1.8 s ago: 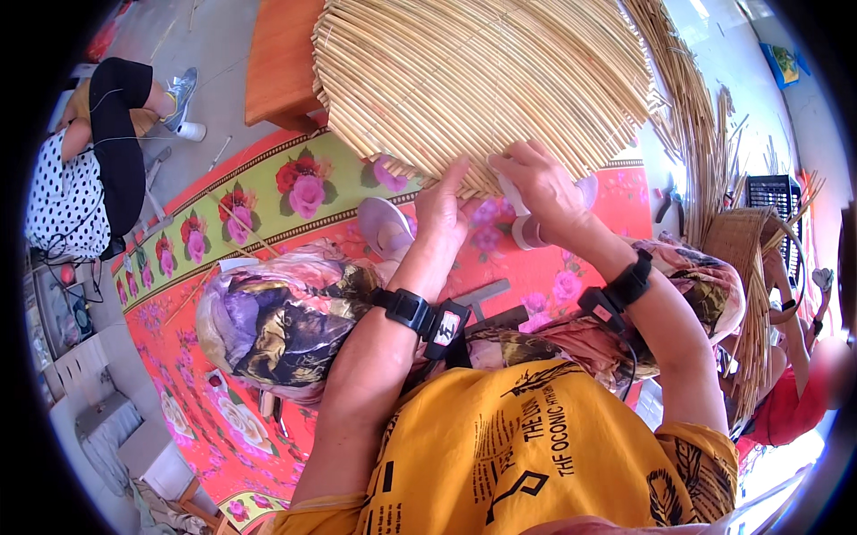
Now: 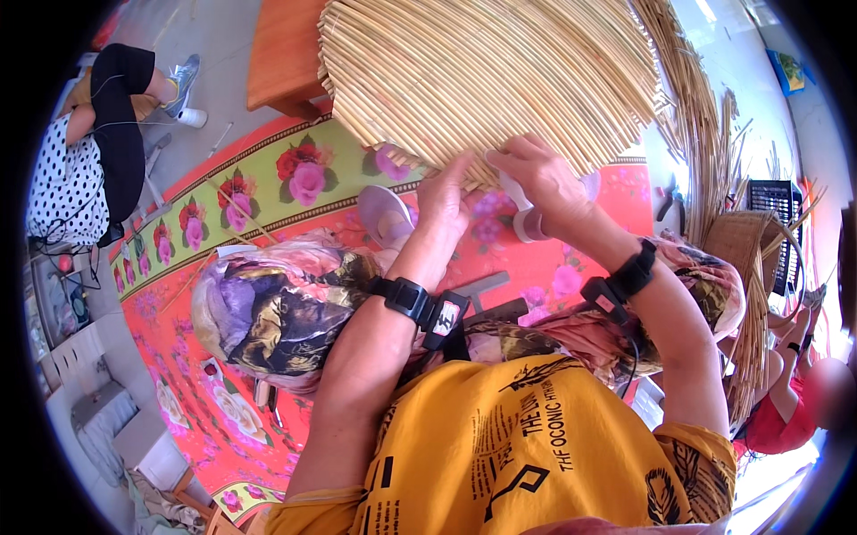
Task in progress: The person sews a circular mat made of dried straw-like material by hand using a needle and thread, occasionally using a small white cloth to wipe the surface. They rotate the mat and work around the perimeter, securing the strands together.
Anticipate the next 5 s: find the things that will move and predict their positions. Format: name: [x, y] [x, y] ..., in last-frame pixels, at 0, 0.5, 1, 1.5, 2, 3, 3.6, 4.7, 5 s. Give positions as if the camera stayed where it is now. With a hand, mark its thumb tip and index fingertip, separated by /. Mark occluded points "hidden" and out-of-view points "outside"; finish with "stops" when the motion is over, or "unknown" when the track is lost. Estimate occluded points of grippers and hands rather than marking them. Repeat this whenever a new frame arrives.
small white cloth: [514, 191] [524, 199] [515, 193] [524, 201] [521, 207] [522, 210] [569, 250] [530, 166] [538, 175]
right hand: [518, 182]/[495, 158] [524, 189]/[503, 167] [516, 183]/[496, 160] [523, 187]/[503, 167] [521, 197]/[500, 176] [523, 200]/[505, 183] [571, 209]/[541, 200] [532, 143]/[527, 135] [532, 151]/[529, 142]

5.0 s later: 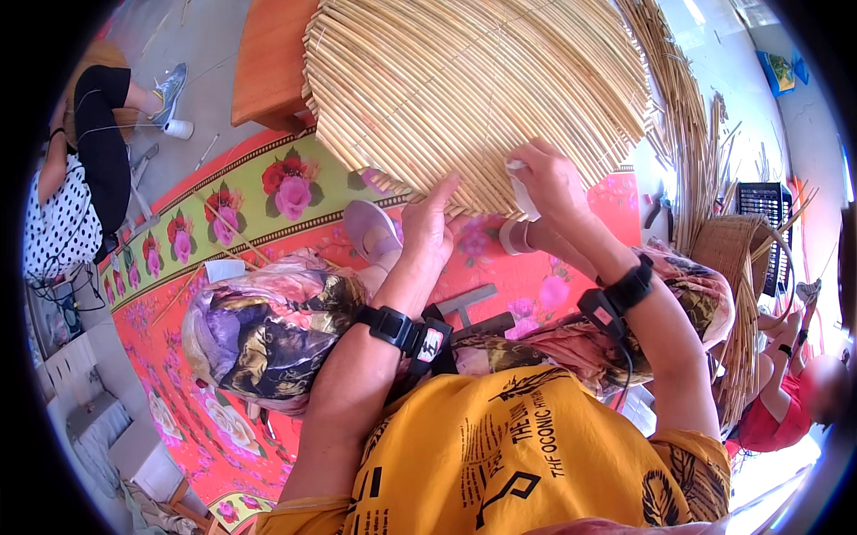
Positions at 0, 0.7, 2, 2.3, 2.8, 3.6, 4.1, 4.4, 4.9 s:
small white cloth: [522, 191] [526, 200] [518, 185] [510, 178] [510, 203] [522, 217] [519, 216] [533, 229] [528, 223]
right hand: [517, 167]/[514, 158] [521, 174]/[518, 165] [515, 159]/[519, 156] [512, 155]/[517, 149] [511, 183]/[511, 174] [516, 187]/[519, 179] [515, 187]/[519, 177] [523, 200]/[531, 191] [519, 197]/[534, 197]

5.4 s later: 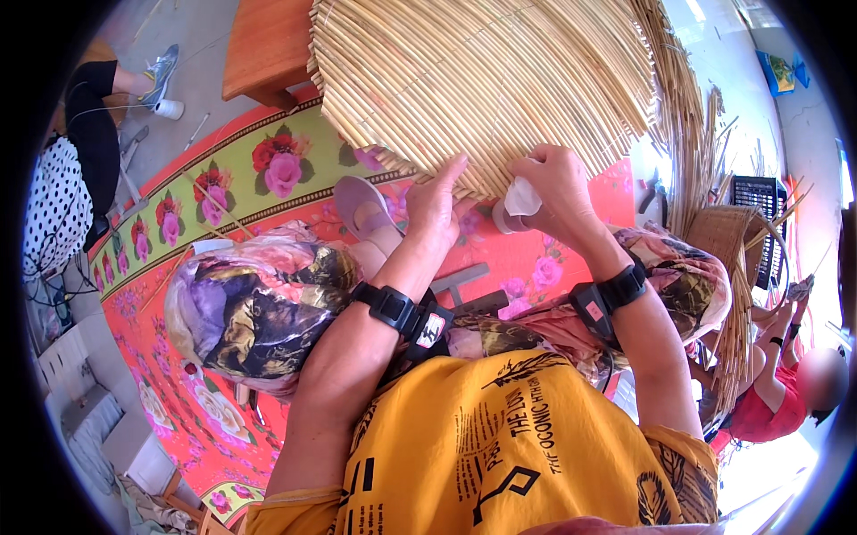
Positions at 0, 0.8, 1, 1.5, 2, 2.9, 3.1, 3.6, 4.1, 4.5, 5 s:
round straw mat: [482, 67] [483, 67] [483, 67] [484, 67] [485, 69] [491, 76] [496, 79] [512, 75] [520, 68] [511, 58] [501, 74]
small white cloth: [521, 197] [531, 205] [525, 198] [530, 202] [533, 216] [541, 270] [539, 285] [560, 314] [557, 329] [599, 355] [724, 467]
left hand: [464, 156]/[460, 155] [465, 157]/[460, 155] [463, 156]/[460, 155] [465, 157]/[461, 156] [466, 157]/[463, 156] [496, 198]/[497, 184] [499, 195]/[499, 179] [501, 199]/[499, 190] [504, 190]/[509, 191] [500, 183]/[494, 169] [497, 186]/[494, 173]
right hand: [517, 171]/[531, 174] [516, 176]/[528, 176] [514, 177]/[527, 177] [517, 177]/[530, 177] [515, 185]/[527, 182] [540, 245]/[538, 230] [536, 264]/[533, 250] [560, 292]/[559, 275] [554, 307]/[552, 288] [608, 341]/[606, 324] [752, 450]/[717, 473]

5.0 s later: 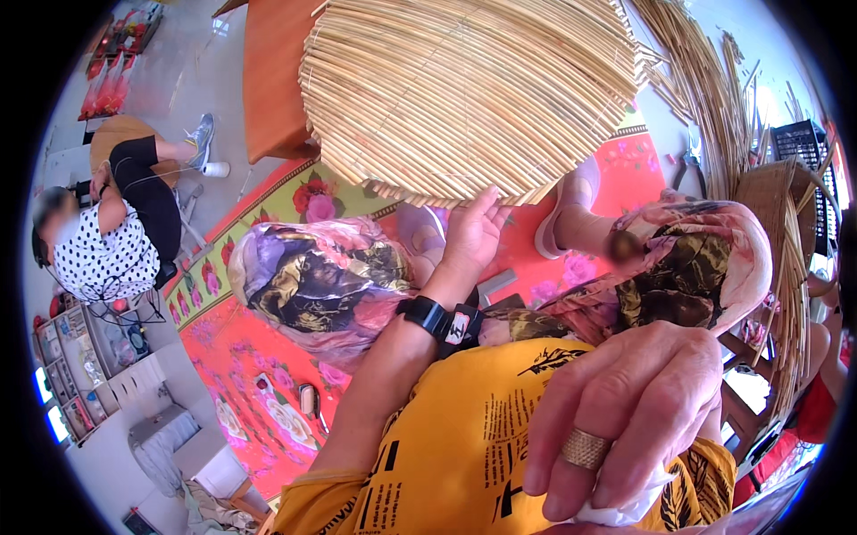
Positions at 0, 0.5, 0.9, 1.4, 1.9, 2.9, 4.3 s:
small white cloth: [627, 506] [510, 469] [523, 182] [520, 179] [516, 173] [533, 195] [520, 189]
right hand: [688, 493]/[615, 510] [566, 460]/[498, 468] [517, 165]/[517, 154] [505, 153]/[505, 144] [507, 151]/[507, 143] [516, 160]/[535, 164] [513, 149]/[524, 155]

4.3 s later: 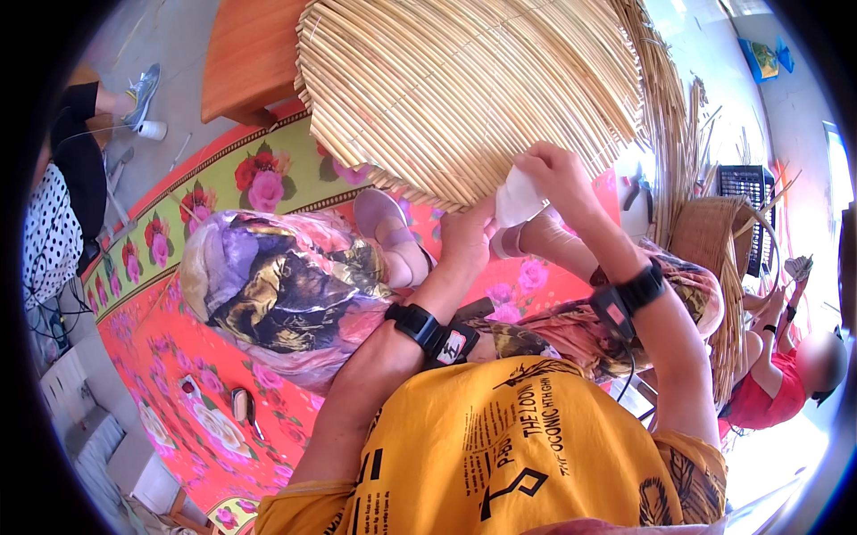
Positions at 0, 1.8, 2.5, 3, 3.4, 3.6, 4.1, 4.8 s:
small white cloth: [517, 198] [513, 182] [517, 187] [521, 193] [518, 191] [517, 197] [514, 156] [517, 161]
right hand: [519, 158]/[523, 165] [517, 175]/[505, 154] [516, 174]/[505, 160] [519, 179]/[509, 165] [518, 178]/[507, 164] [515, 181]/[507, 168] [519, 145]/[504, 129] [520, 153]/[508, 134]

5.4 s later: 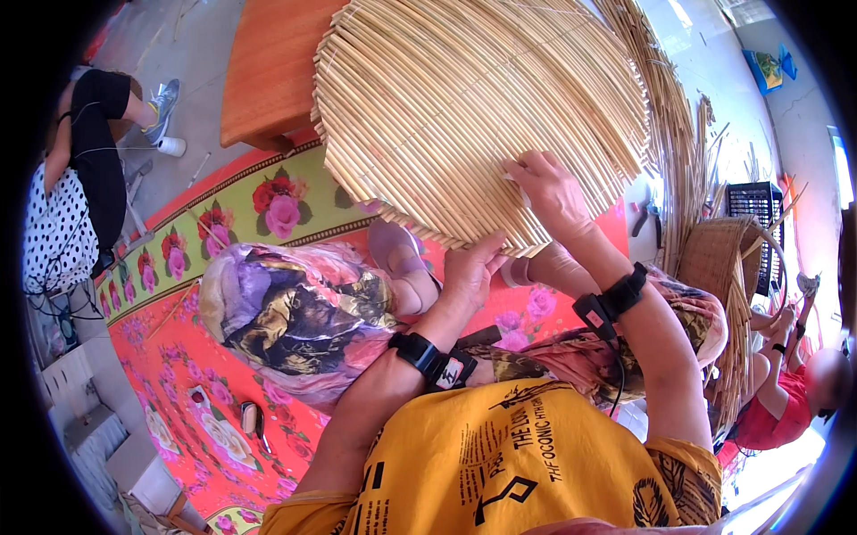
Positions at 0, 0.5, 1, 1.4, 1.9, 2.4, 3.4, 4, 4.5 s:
small white cloth: [521, 193] [526, 199] [520, 185] [525, 188] [527, 191] [546, 166] [513, 162] [544, 170] [516, 172]
right hand: [524, 186]/[514, 167] [527, 189]/[516, 171] [526, 176]/[513, 159] [530, 178]/[515, 161] [529, 178]/[516, 162] [545, 154]/[534, 145] [509, 149]/[513, 146] [547, 155]/[539, 154] [516, 159]/[521, 153]

